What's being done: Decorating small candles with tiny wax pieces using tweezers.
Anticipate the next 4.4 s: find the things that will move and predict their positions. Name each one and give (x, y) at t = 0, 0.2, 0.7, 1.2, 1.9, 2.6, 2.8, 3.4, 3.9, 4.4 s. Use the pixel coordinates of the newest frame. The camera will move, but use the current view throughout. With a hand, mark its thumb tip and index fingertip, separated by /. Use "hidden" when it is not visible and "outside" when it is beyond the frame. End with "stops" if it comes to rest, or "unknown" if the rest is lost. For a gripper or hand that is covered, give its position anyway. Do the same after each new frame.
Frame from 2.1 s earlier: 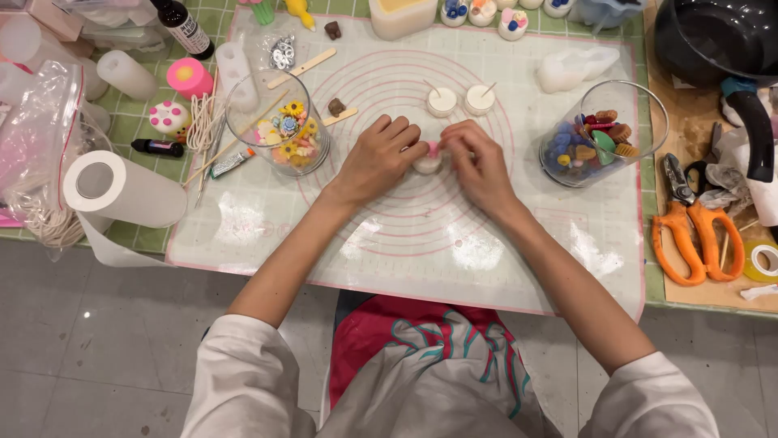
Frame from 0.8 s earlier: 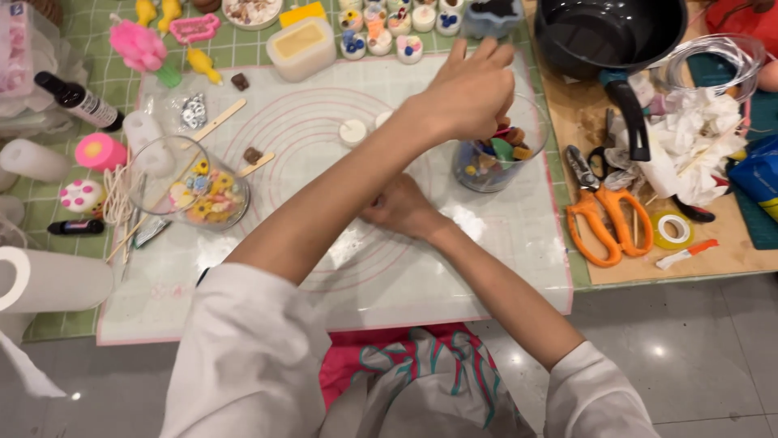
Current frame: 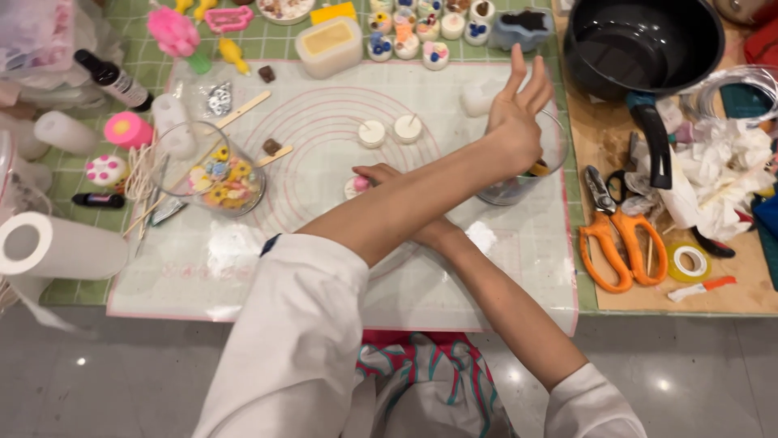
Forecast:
tiny pale lavender wax piece: hidden hidden hidden hidden hidden hidden hidden (402, 167) (358, 204) (365, 202)
left hand: (516, 150)/(527, 120) (521, 144)/(539, 102) (513, 140)/(534, 93) (508, 134)/(512, 113) (482, 171)/(508, 145) (493, 149)/(507, 141) (520, 167)/(538, 179) (396, 180)/(400, 156) (362, 212)/(352, 203) (367, 210)/(360, 203)
right hand: (362, 212)/(354, 167) (359, 215)/(354, 170) (357, 214)/(351, 173) (358, 215)/(352, 172) (366, 213)/(362, 172) (366, 212)/(364, 174) (366, 212)/(364, 169) (374, 211)/(373, 180) (367, 213)/(357, 175) (371, 214)/(358, 176)

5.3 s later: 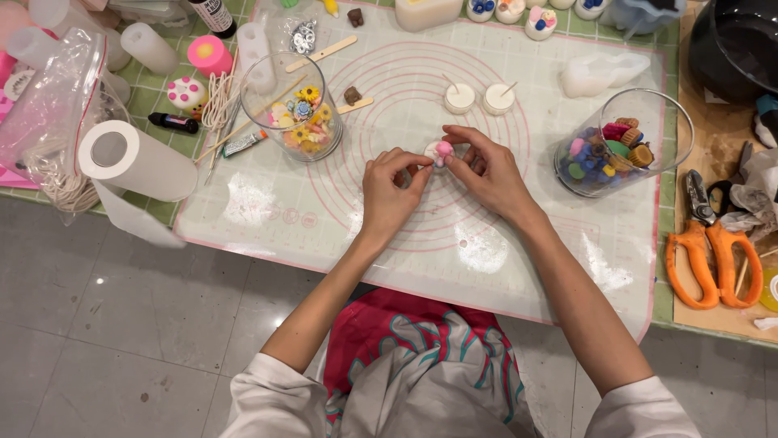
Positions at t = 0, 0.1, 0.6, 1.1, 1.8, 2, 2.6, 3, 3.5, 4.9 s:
tiny yellow wax piece: hidden hidden hidden hidden hidden hidden hidden hidden (458, 83) (420, 152)
left hand: (430, 169)/(429, 165) (431, 170)/(431, 165) (432, 171)/(434, 167) (439, 177)/(438, 171) (442, 171)/(443, 164) (513, 97)/(516, 88) (635, 137)/(652, 102) (584, 159)/(606, 118) (453, 82)/(447, 74) (414, 151)/(410, 148)
right hand: (447, 161)/(445, 129) (446, 164)/(444, 131) (447, 165)/(445, 130) (447, 166)/(448, 129) (445, 168)/(446, 128) (471, 143)/(457, 125) (449, 159)/(458, 116) (453, 158)/(460, 115) (467, 145)/(457, 117) (453, 151)/(443, 127)

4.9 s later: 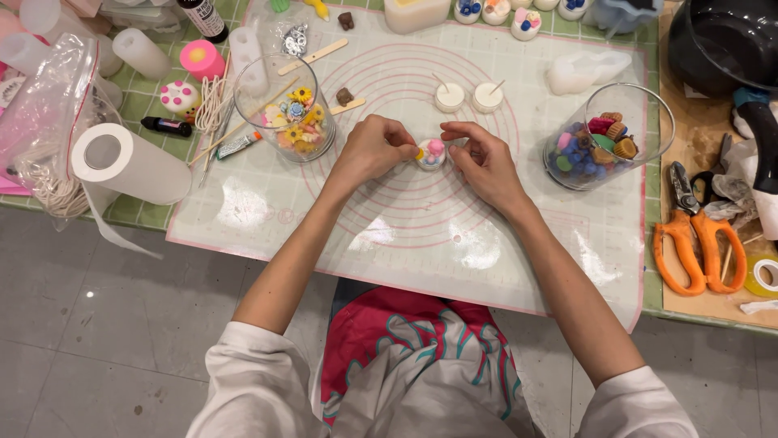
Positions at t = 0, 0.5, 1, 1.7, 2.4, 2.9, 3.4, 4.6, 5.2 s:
tiny yellow wax piece: (419, 153) (415, 155) (630, 127) (639, 136) stops
left hand: (414, 153)/(409, 149) (406, 154)/(404, 153) (625, 94)/(632, 82) (607, 113)/(611, 89) (600, 151)/(610, 131) (599, 141)/(613, 125) (602, 141)/(613, 123) (418, 157)/(414, 149) (421, 157)/(422, 151)
right hand: (452, 151)/(442, 128) (452, 151)/(445, 127) (443, 155)/(446, 123) (450, 155)/(446, 126) (452, 151)/(447, 124) (452, 171)/(449, 123) (450, 173)/(446, 128) (454, 153)/(446, 128) (453, 155)/(444, 131)

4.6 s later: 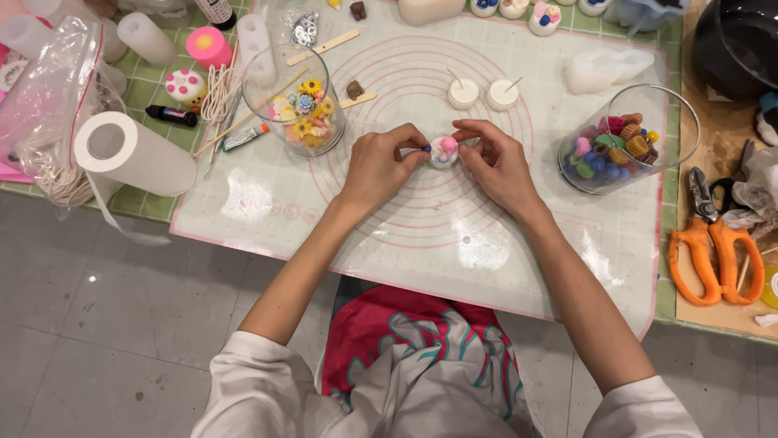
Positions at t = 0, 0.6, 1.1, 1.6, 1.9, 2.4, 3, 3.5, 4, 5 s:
white tealight candle with pink decoration: (444, 153) (444, 153) (442, 154) (444, 156) (445, 157) (444, 156) (445, 157) (445, 157) (446, 156) (595, 6)
left hand: (426, 154)/(421, 145) (429, 154)/(429, 148) (425, 158)/(429, 148) (429, 160)/(431, 157) (429, 160)/(431, 155) (426, 158)/(431, 151) (423, 159)/(430, 150) (429, 154)/(432, 144) (430, 158)/(437, 143) (579, 21)/outside
right hand: (462, 151)/(455, 124) (461, 153)/(453, 127) (457, 150)/(450, 136) (452, 151)/(447, 141) (452, 151)/(447, 141) (454, 150)/(449, 137) (471, 141)/(456, 135) (469, 141)/(456, 134) (469, 139)/(456, 132) (484, 124)/(467, 117)

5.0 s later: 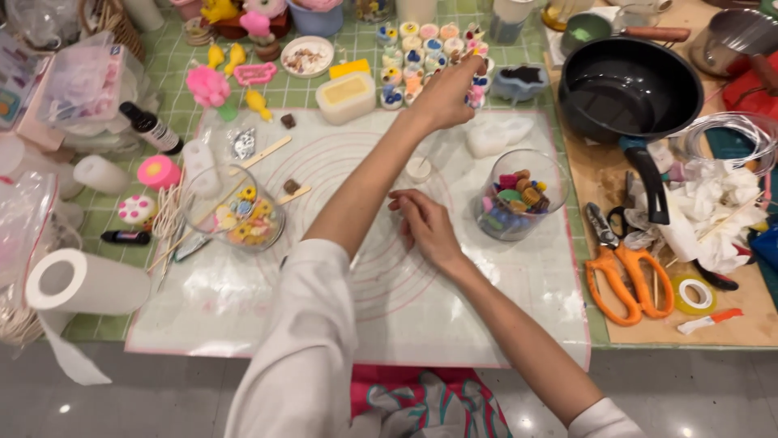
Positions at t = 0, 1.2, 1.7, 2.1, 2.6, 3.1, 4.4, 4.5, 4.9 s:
white tealight candle with pink decoration: (475, 95) (465, 109) stops
white tealight candle with wick: (384, 177) (384, 177) (385, 199) (383, 222) (383, 222) (383, 222) (376, 223) stops
small brown wax piece: (291, 186) (291, 186) (291, 186) (291, 186) (291, 186) (291, 186) (377, 193) (379, 195) (379, 209)
left hand: (467, 106)/(481, 70) (366, 173)/(345, 125) (385, 214)/(367, 159) (312, 201)/(326, 168) (312, 179)/(319, 170) (312, 145)/(324, 130) (373, 192)/(377, 175) (375, 194)/(379, 182) (375, 208)/(380, 199)
right hand: (405, 201)/(391, 196) (429, 182)/(421, 178) (426, 187)/(419, 183) (416, 193)/(407, 188) (413, 201)/(403, 192) (389, 241)/(387, 199) (385, 243)/(387, 193) stops

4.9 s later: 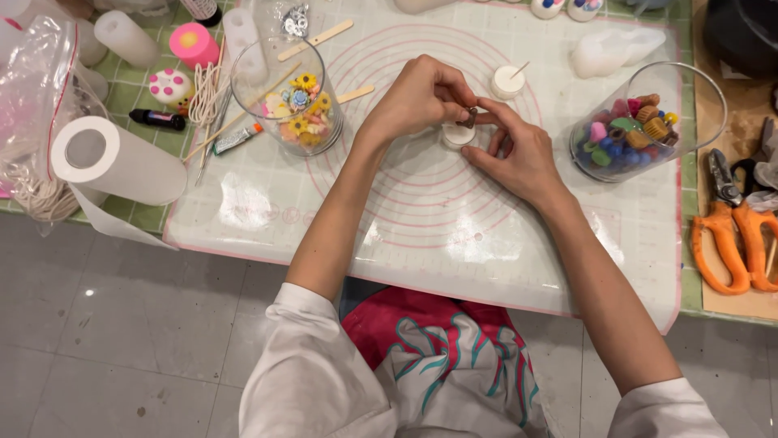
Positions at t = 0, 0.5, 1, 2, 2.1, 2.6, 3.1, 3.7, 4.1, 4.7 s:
right hand: (468, 153)/(478, 98) (467, 152)/(476, 107) (466, 154)/(474, 109) (465, 154)/(474, 119) (465, 154)/(474, 120) (465, 154)/(472, 123) (447, 161)/(474, 121) (464, 155)/(476, 117) stops

